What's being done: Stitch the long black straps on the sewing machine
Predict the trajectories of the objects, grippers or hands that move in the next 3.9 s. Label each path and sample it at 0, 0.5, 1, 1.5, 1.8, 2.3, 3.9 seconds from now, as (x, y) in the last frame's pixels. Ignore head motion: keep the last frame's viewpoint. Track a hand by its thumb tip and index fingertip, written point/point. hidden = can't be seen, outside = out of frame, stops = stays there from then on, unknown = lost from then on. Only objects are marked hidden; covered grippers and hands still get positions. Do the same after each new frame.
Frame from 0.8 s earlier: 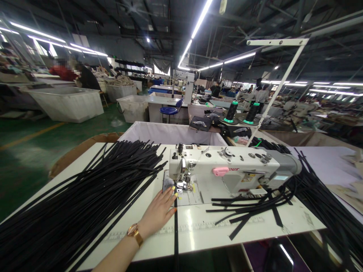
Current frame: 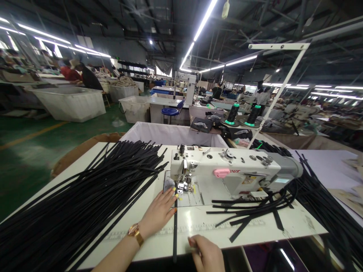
long black strap: (175, 225) (175, 210) hidden hidden hidden hidden hidden
left hand: (175, 209)/(179, 196) (175, 208)/(178, 196) (175, 208)/(178, 196) (175, 208)/(178, 195) (175, 208)/(179, 195) (170, 189)/(174, 187) (169, 187)/(173, 187)

